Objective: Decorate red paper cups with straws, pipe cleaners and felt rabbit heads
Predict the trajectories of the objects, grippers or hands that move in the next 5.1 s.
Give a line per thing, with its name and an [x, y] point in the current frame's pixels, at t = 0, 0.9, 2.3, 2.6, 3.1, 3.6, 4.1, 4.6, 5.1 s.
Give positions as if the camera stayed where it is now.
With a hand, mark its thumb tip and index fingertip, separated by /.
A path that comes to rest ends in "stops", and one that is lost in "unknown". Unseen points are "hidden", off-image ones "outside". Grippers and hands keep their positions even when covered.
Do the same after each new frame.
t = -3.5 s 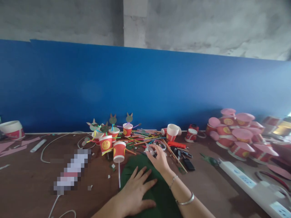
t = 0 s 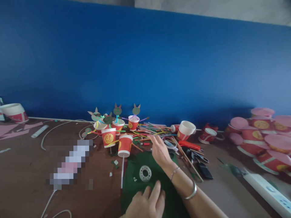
white marker with red end: hidden [142, 154] [150, 147] [149, 146] [145, 154] [144, 156] [143, 149] [129, 161] [127, 163]
left hand: [157, 197]/[161, 191] outside [149, 195]/[156, 177] [150, 198]/[154, 178] [149, 197]/[152, 177] [151, 199]/[148, 175] [146, 195]/[148, 174] [146, 196]/[150, 177] [146, 198]/[149, 180]
right hand: [154, 144]/[146, 137] [145, 177]/[143, 170] [152, 145]/[143, 142] [151, 152]/[141, 141] [147, 160]/[139, 153] [148, 163]/[139, 157] [139, 147]/[137, 155] [126, 160]/[133, 170] [123, 165]/[130, 171]

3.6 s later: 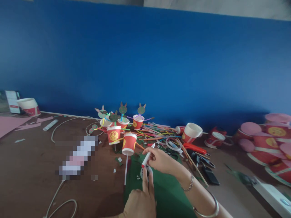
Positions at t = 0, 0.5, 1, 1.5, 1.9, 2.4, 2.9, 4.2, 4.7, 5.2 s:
white marker with red end: [148, 156] [149, 148] [135, 159] [132, 161] [132, 161] [134, 158] [139, 154] [131, 161] [134, 159] [140, 154]
left hand: [154, 199]/[151, 174] [148, 194]/[151, 174] [148, 196]/[153, 177] [148, 197]/[152, 180] [147, 196]/[152, 178] [150, 195]/[152, 174] [147, 194]/[151, 173] [146, 195]/[150, 184] [151, 196]/[152, 175] [149, 194]/[151, 173]
right hand: [151, 162]/[143, 156] [144, 146]/[141, 154] [130, 158]/[137, 168] [127, 162]/[133, 169] [127, 162]/[132, 168] [130, 156]/[134, 163] [134, 151]/[138, 159] [127, 165]/[132, 169] [129, 158]/[136, 166] [136, 151]/[140, 159]

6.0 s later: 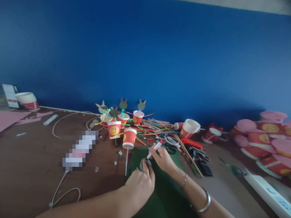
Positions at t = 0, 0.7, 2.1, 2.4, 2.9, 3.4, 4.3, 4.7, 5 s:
small tape roll with perforated core: [145, 165] [147, 164] [146, 170] [146, 170] [147, 170] [146, 170] [146, 167] [147, 167] [156, 172]
white marker with red end: [155, 150] [164, 169] [146, 196] [145, 192] [151, 193] [164, 181] [173, 165] [176, 163] [179, 162]
left hand: [144, 177]/[150, 164] [142, 169]/[145, 170] [147, 165]/[145, 169] [148, 166]/[146, 170] [147, 166]/[146, 170] [146, 165]/[146, 170] [144, 159]/[149, 160] [149, 172]/[150, 154] [156, 178]/[154, 154]
right hand: [150, 148]/[150, 155] [159, 165]/[158, 171] [142, 186]/[139, 186] [142, 182]/[139, 183] [147, 186]/[144, 187] [157, 178]/[154, 180] [170, 160]/[166, 163] [174, 158]/[169, 161] [176, 156]/[172, 158]

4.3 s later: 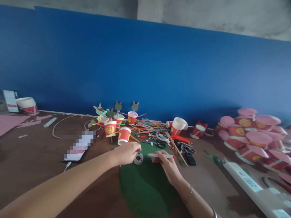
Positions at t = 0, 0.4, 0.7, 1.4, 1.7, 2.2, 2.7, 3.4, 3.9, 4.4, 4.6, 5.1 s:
small tape roll with perforated core: [138, 159] [139, 159] [147, 163] [139, 142] [136, 152] [135, 160] [136, 159] [135, 156] stops
white marker with red end: [161, 156] [163, 154] [166, 153] [157, 161] [158, 162] [160, 161] [161, 163] hidden hidden [161, 159] [162, 161] [163, 163]
left hand: [136, 152]/[141, 153] [141, 163]/[142, 148] [146, 168]/[146, 148] [139, 143]/[134, 134] [135, 155]/[136, 139] [134, 165]/[139, 149] [135, 169]/[139, 148] [133, 163]/[137, 146] [132, 161]/[137, 146] [133, 161]/[137, 146] stops
right hand: [158, 151]/[155, 155] [161, 150]/[158, 153] [164, 149]/[160, 150] [153, 165]/[149, 160] [156, 164]/[151, 161] [158, 163]/[152, 161] [158, 164]/[152, 160] unknown

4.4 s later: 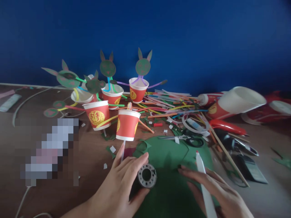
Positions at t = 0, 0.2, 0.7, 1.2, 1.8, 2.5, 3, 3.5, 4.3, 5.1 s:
small tape roll with perforated core: [147, 176] [147, 177] [149, 180] [168, 203] [169, 199] [166, 197] [166, 199] [165, 199] [161, 195] [162, 195]
white marker with red end: [205, 186] [207, 191] [204, 187] [193, 189] [194, 190] [213, 200] [192, 194] [184, 194] [162, 180] outside
left hand: [143, 181]/[149, 156] [143, 185]/[149, 157] [145, 187]/[152, 160] [162, 206]/[176, 178] [162, 204]/[173, 174] [161, 205]/[171, 171] [162, 204]/[165, 163] [163, 206]/[165, 162] [162, 203]/[163, 157] [167, 209]/[164, 157]
right hand: [191, 195]/[185, 174] [191, 194]/[185, 174] [198, 192]/[183, 174] [200, 212]/[176, 180] [202, 215]/[176, 182] [199, 202]/[184, 178] [181, 190]/[181, 202] [172, 189]/[178, 204] [162, 183]/[171, 204] outside

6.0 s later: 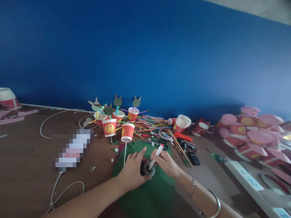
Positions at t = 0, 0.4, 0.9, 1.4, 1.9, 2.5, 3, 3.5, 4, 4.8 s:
small tape roll with perforated core: [149, 169] [147, 157] [148, 160] stops
white marker with red end: [156, 157] [164, 149] [167, 149] [166, 149] [166, 149] [165, 149] [159, 155] [159, 155] [157, 155] [149, 148]
left hand: [149, 177]/[148, 148] [146, 161]/[139, 140] [146, 165]/[144, 144] [147, 167]/[148, 147] [147, 166]/[148, 147] [145, 166]/[147, 146] [144, 166]/[147, 146] [145, 166]/[148, 146] [144, 167]/[147, 146] [146, 166]/[145, 144]
right hand: [152, 154]/[153, 161] [164, 146]/[160, 147] [166, 146]/[162, 147] [165, 146]/[161, 148] [165, 146]/[160, 148] [163, 146]/[159, 150] [156, 153]/[154, 158] [155, 153]/[154, 159] [154, 153]/[153, 160] [148, 153]/[152, 159]

